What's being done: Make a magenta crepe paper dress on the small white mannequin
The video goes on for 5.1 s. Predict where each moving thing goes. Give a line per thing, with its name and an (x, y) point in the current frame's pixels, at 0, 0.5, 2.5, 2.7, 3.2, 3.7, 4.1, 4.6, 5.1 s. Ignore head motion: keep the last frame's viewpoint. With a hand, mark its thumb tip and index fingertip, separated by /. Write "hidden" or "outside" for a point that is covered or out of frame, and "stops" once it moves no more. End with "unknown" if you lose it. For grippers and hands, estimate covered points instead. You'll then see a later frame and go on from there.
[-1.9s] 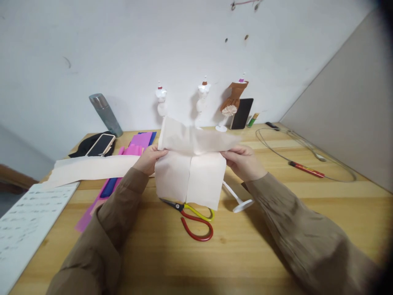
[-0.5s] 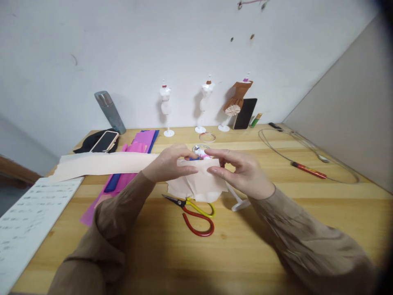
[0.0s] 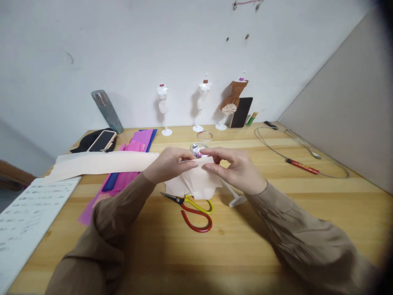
pale peach crepe paper sheet: (195, 180) (193, 175) (138, 174) (133, 171) stops
white mannequin with blue collar and pink waistband: (231, 190) (231, 190) (231, 190) (231, 190) (192, 173) (194, 164) (196, 151) stops
small blue crepe paper piece: (191, 155) (191, 155) (191, 155) (188, 158) (195, 165) (215, 159) (228, 149) (226, 156) (206, 168)
left hand: (198, 164)/(195, 166) (187, 155)/(178, 164) (140, 146)/(142, 144) (173, 166)/(179, 164) (196, 170)/(185, 181) unknown
right hand: (204, 163)/(198, 154) (211, 151)/(214, 158) (195, 172)/(195, 175) (196, 169)/(187, 164) (196, 172)/(195, 174) (211, 152)/(216, 155) (226, 141)/(221, 133) (216, 154)/(219, 146) (219, 140)/(216, 132)

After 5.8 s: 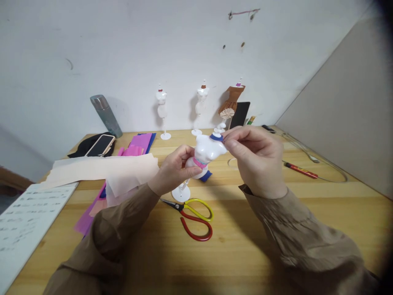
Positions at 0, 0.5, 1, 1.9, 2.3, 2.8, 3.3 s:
white mannequin with blue collar and pink waistband: (203, 159) (202, 158) (202, 158) (206, 166) (205, 176) (189, 162) (188, 155)
left hand: (205, 170)/(198, 158) (205, 168)/(198, 157) (204, 168)/(198, 157) (204, 181)/(203, 167) (202, 188)/(206, 176) (187, 164)/(192, 155) (187, 157)/(189, 139)
right hand: (225, 139)/(226, 146) (221, 140)/(220, 136) (221, 139)/(225, 141) (221, 150)/(222, 145) (217, 159)/(217, 156) (203, 159)/(197, 136) (196, 153)/(193, 149)

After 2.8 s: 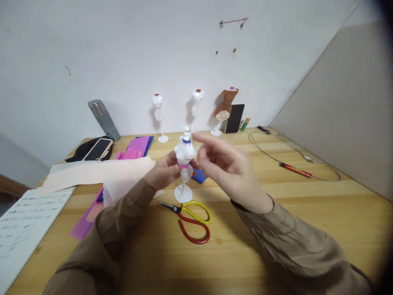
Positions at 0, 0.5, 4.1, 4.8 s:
white mannequin with blue collar and pink waistband: (185, 164) (184, 157) (188, 176) (188, 176)
white mannequin with red collar: (158, 109) (158, 109) (158, 111) (168, 115)
scissors with red and yellow handles: (190, 217) (190, 217) (216, 155) (209, 158)
left hand: (182, 166)/(188, 157) (183, 159)/(185, 142) (165, 124)/(162, 123) (172, 136)/(174, 134)
right hand: (196, 160)/(190, 139) (191, 155)/(188, 151) (216, 160)/(214, 158) (211, 165)/(204, 159)

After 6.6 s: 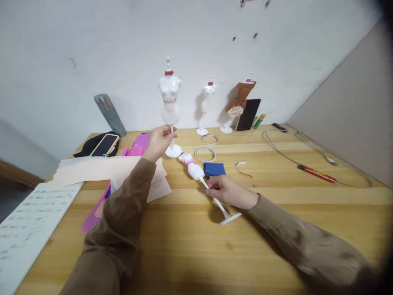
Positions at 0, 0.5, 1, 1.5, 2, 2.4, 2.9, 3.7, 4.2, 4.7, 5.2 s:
white mannequin with blue collar and pink waistband: (193, 167) (205, 136) (218, 133) (211, 110) (188, 110) (186, 109) (189, 118) stops
white mannequin with red collar: (170, 103) (179, 113) (178, 122) (183, 129) (186, 141) (187, 140) (186, 141) (195, 146) (197, 159) (204, 168) (202, 175)
small blue crepe paper piece: (214, 169) (214, 169) (214, 169) (214, 169) (214, 169) (214, 169) (214, 169) (213, 169) (221, 173) (223, 155) (211, 155)
scissors with red and yellow handles: (217, 188) (217, 188) (217, 188) (217, 188) (217, 188) (217, 188) (220, 186) (226, 209) stops
left hand: (175, 134)/(177, 131) (180, 144)/(179, 142) (181, 148)/(182, 148) (182, 157)/(183, 157) (184, 165)/(188, 163) (185, 165)/(188, 164) (178, 167)/(187, 153) (196, 154)/(202, 144) (204, 160)/(202, 161) (214, 171)/(208, 160) (206, 168)/(206, 167)
right hand: (204, 191)/(211, 195) (202, 164)/(208, 169) (203, 165)/(207, 169) (193, 134)/(195, 139) (182, 140)/(183, 137) (184, 143)/(186, 141) (219, 183)/(220, 185) (218, 172)/(210, 164) (217, 173)/(220, 173) (216, 154)/(219, 152) (206, 154)/(207, 162)

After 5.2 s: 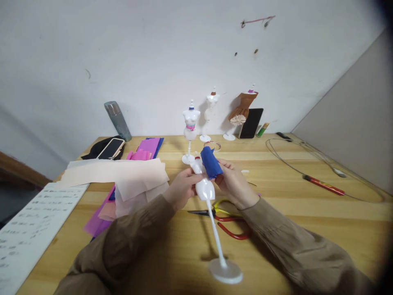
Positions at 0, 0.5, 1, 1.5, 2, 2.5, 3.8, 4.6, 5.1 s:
white mannequin with red collar: (203, 182) (194, 195) (193, 199) stops
small blue crepe paper piece: (211, 162) (207, 170) (202, 174) (198, 178) (195, 176) (198, 174) (198, 185) (197, 185) (192, 181)
left hand: (208, 174)/(208, 174) (197, 177)/(194, 184) (200, 171)/(199, 168) (198, 174)/(198, 168) (191, 165)/(196, 164) (191, 166)/(192, 163) (179, 181)/(184, 183) (181, 180)/(186, 170) (194, 169)/(192, 168)
right hand: (207, 161)/(209, 169) (204, 167)/(207, 177) (207, 173)/(209, 174) (200, 174)/(207, 176) (203, 171)/(207, 172) (209, 163)/(211, 168) (217, 191)/(211, 195) (214, 193)/(206, 185) (201, 184)/(198, 177)

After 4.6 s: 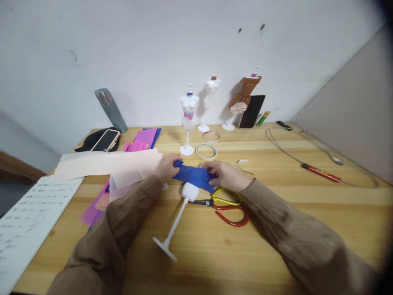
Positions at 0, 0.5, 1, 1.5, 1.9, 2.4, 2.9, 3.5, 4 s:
pale peach crepe paper sheet: (135, 171) (135, 171) (135, 171) (135, 171) (142, 175) (124, 143) (116, 151) (121, 137) (117, 150)
small blue crepe paper piece: (195, 175) (190, 171) (194, 170) (175, 170) (169, 169) stops
magenta crepe paper: (136, 147) (136, 147) (136, 147) (136, 147) (136, 147) (136, 147) (126, 187) (123, 168) (141, 190)
long pale peach crepe paper strip: (98, 164) (98, 164) (98, 164) (98, 164) (98, 164) (98, 164) (98, 164) (91, 168) (104, 163)
left hand: (178, 170)/(184, 161) (192, 160)/(190, 158) (193, 160)/(189, 155) (175, 158)/(173, 146) (145, 162)/(148, 155) (110, 137)/(113, 135) (143, 177)/(130, 178) (117, 147)/(108, 154) (138, 182)/(128, 186)
right hand: (212, 182)/(204, 175) (199, 175)/(196, 168) unknown

